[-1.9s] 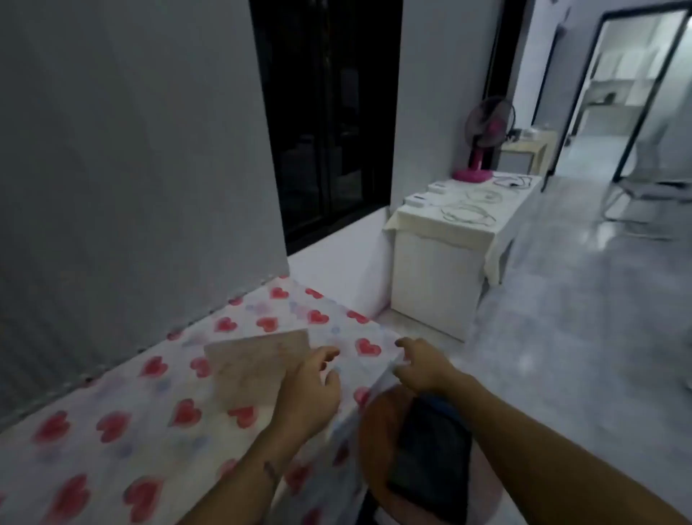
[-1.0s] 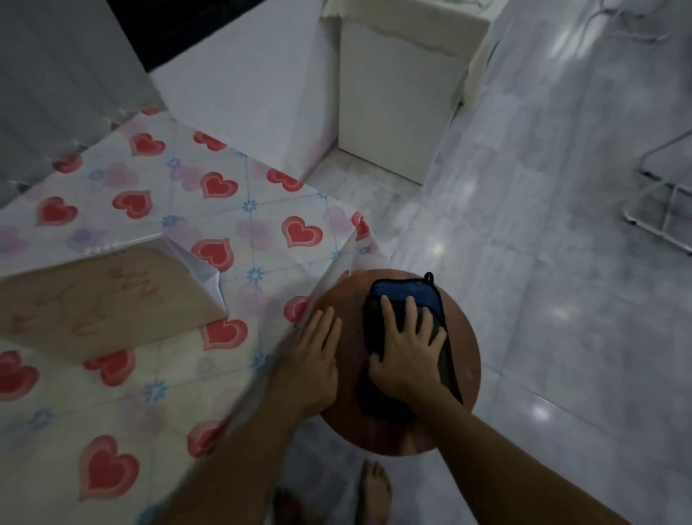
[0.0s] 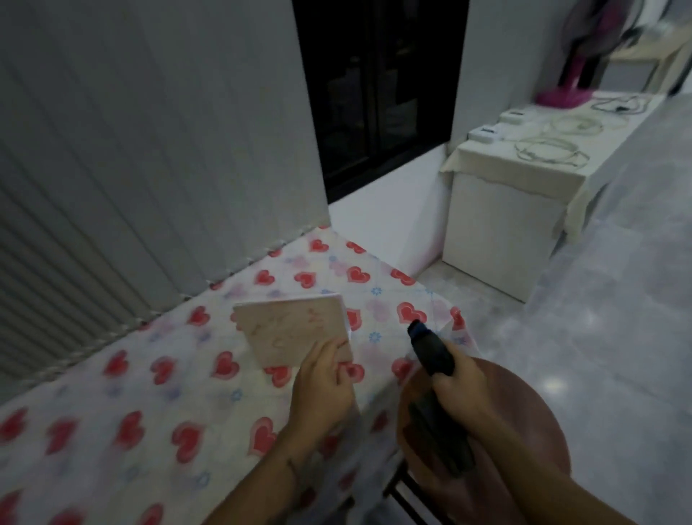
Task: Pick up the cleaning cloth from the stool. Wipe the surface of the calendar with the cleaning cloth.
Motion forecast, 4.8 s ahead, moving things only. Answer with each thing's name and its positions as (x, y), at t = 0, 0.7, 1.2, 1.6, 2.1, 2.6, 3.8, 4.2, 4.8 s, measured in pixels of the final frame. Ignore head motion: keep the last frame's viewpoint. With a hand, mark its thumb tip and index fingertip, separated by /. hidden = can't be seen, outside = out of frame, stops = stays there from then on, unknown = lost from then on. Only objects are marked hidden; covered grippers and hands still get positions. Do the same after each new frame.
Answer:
dark gray and blue cleaning cloth: (440, 395) (351, 353) (315, 350) (264, 342) (259, 342) (265, 334) (242, 353) (205, 361) (213, 366)
cream spiral desk calendar: (294, 330) (300, 330) (298, 330) (278, 344) (278, 338) (287, 335) (291, 321) (306, 325) (293, 318)
left hand: (341, 367)/(343, 340) (243, 318)/(249, 311) (242, 298)/(243, 279) (205, 304)/(203, 282) (202, 295)/(199, 271) (206, 290)/(205, 267) (192, 279)/(189, 252) (200, 290)/(204, 260) (191, 286)/(191, 259)
right hand: (441, 381)/(427, 355) (356, 340)/(350, 316) (319, 335)/(313, 304) (265, 339)/(263, 298) (263, 336)/(256, 297) (270, 313)/(263, 281) (250, 345)/(245, 306) (211, 361)/(211, 309) (221, 378)/(204, 337)

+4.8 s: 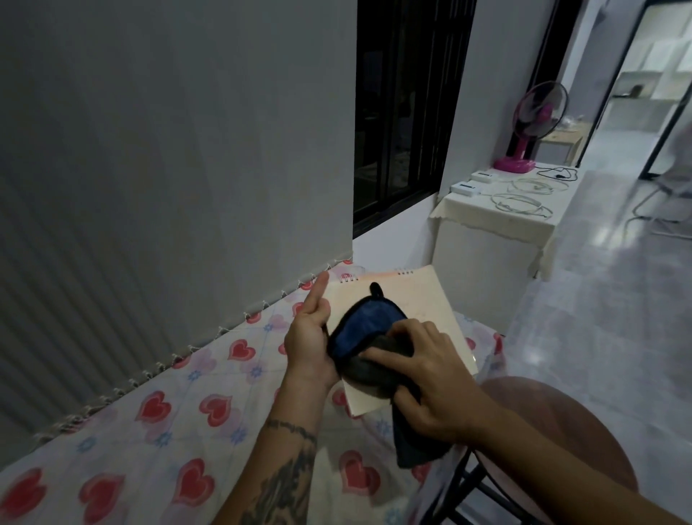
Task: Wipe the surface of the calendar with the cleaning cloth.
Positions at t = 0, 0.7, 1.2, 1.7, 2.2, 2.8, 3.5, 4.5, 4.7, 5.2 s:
dark gray and blue cleaning cloth: (391, 373) (408, 342) (409, 346) (382, 347) (392, 343) (405, 362) (395, 329) (395, 339) (416, 349) (420, 377)
cream spiral desk calendar: (397, 338) (414, 347) (420, 352) (410, 335) (405, 349) (405, 353) (416, 346) (408, 353) (401, 354) (392, 347)
left hand: (323, 303)/(332, 276) (338, 315)/(345, 289) (349, 315)/(360, 291) (334, 288)/(347, 280) (338, 296)/(361, 290) (314, 299)/(347, 291) (354, 314)/(350, 279) (343, 304)/(349, 277) (342, 305)/(342, 279) (329, 308)/(340, 286)
right hand: (391, 388)/(365, 349) (394, 346)/(388, 302) (399, 346)/(387, 304) (371, 353)/(350, 318) (383, 345)/(365, 306) (403, 363)/(382, 339) (388, 324)/(379, 284) (383, 340)/(367, 300) (407, 339)/(393, 307) (420, 383)/(395, 351)

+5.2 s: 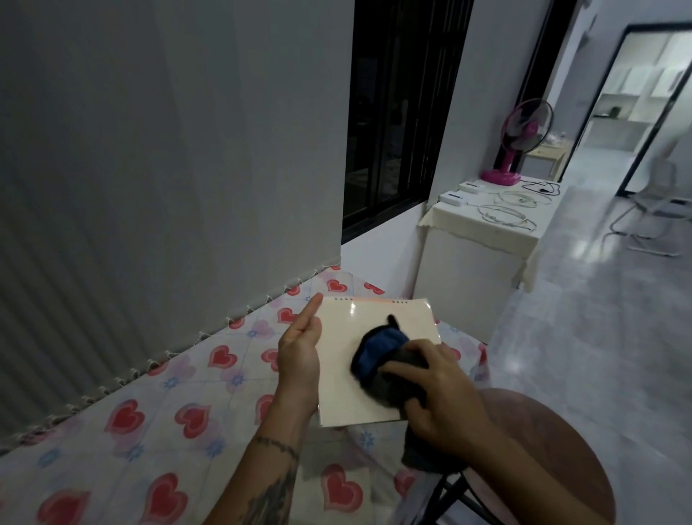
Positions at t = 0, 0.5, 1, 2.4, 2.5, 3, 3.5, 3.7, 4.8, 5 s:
dark gray and blue cleaning cloth: (407, 392) (418, 346) (428, 378) (402, 393) (398, 381) (389, 393) (433, 385) (445, 372) (443, 355) (406, 356)
cream spiral desk calendar: (378, 360) (402, 376) (373, 370) (399, 360) (400, 358) (396, 353) (387, 333) (389, 343) (387, 341) (400, 349)
left hand: (315, 318)/(327, 296) (332, 331)/(343, 309) (318, 329)/(314, 305) (336, 321)/(342, 298) (339, 319)/(346, 298) (334, 322)/(336, 294) (321, 319)/(322, 296) (331, 316)/(331, 293) (333, 306)/(329, 283) (343, 303)/(346, 280)
right hand: (406, 398)/(381, 365) (405, 338)/(396, 304) (424, 376)/(409, 340) (393, 402)/(368, 365) (393, 385)/(370, 349) (380, 399)/(350, 367) (429, 391)/(407, 362) (432, 370)/(422, 333) (437, 349)/(421, 317) (399, 358)/(382, 312)

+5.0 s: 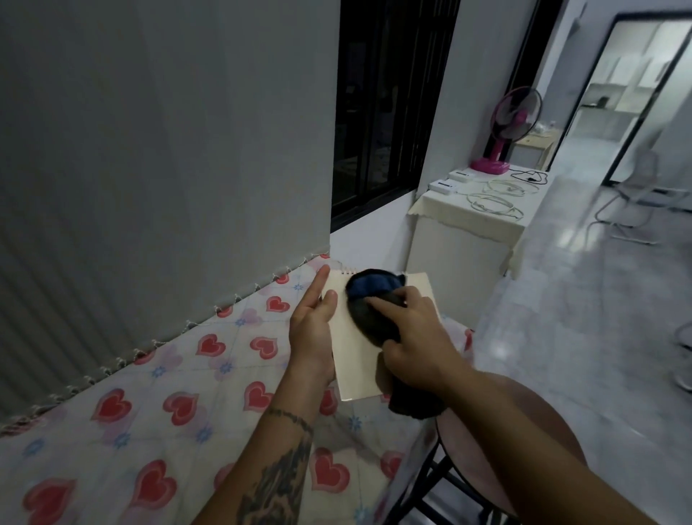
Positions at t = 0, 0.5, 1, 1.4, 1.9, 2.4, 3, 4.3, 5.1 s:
dark gray and blue cleaning cloth: (391, 340) (380, 341) (410, 378) (400, 379) (419, 331) (368, 386) (421, 344) (370, 362) (382, 411)
cream spiral desk calendar: (385, 333) (375, 330) (350, 318) (353, 319) (369, 343) (365, 328) (372, 345) (369, 349) (330, 389)
left hand: (329, 289)/(332, 266) (314, 290)/(317, 266) (295, 286)/(290, 265) (296, 292)/(293, 270) (321, 304)/(321, 279) (300, 296)/(301, 274) (320, 300)/(325, 279) (311, 312)/(317, 291) (275, 360)/(279, 343)
right hand: (385, 342)/(368, 298) (374, 339)/(356, 301) (401, 376)/(385, 340) (395, 367)/(368, 339) (413, 318)/(404, 284) (368, 383)/(342, 350) (415, 332)/(408, 299) (362, 359)/(347, 324) (372, 403)/(359, 366)

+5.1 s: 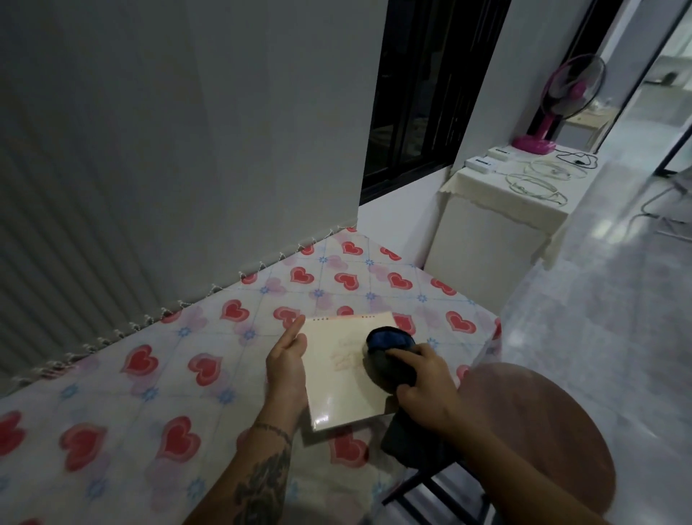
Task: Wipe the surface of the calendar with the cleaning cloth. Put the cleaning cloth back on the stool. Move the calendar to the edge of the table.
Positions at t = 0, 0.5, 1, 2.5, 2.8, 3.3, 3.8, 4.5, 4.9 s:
dark gray and blue cleaning cloth: (405, 395) (415, 419) (489, 439) (517, 439) (535, 437) (525, 405) (525, 405) (525, 405) hidden
cream spiral desk calendar: (355, 368) (336, 394) (324, 395) (324, 395) (324, 395) (342, 393) (341, 397) (319, 357) (298, 329)
left hand: (301, 334)/(306, 317) (287, 372)/(287, 358) (404, 374)/(418, 366) (502, 454)/(491, 434) (456, 405)/(459, 398) (315, 377)/(304, 358) (304, 379)/(292, 361) (264, 329)/(259, 308) (240, 302)/(241, 281)
right hand: (400, 389)/(388, 349) (405, 405)/(403, 368) (486, 420)/(481, 389) (550, 461)/(548, 422) (524, 423)/(512, 403) (399, 365)/(391, 342) (367, 363)/(365, 353) (356, 322)/(353, 292) (335, 282)/(335, 265)

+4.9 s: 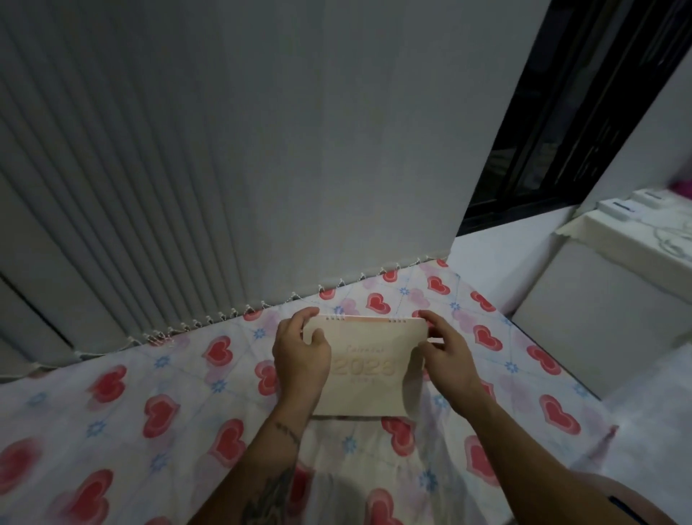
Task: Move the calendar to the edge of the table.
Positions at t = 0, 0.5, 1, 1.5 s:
cream spiral desk calendar: (364, 366) (350, 308) (348, 295) (351, 297)
left hand: (314, 328)/(319, 307) (305, 286)/(312, 272) (311, 288)/(315, 263) (313, 291)/(314, 265)
right hand: (415, 330)/(418, 311) (404, 280)/(400, 259) (393, 279)/(392, 256) (393, 284)/(393, 254)

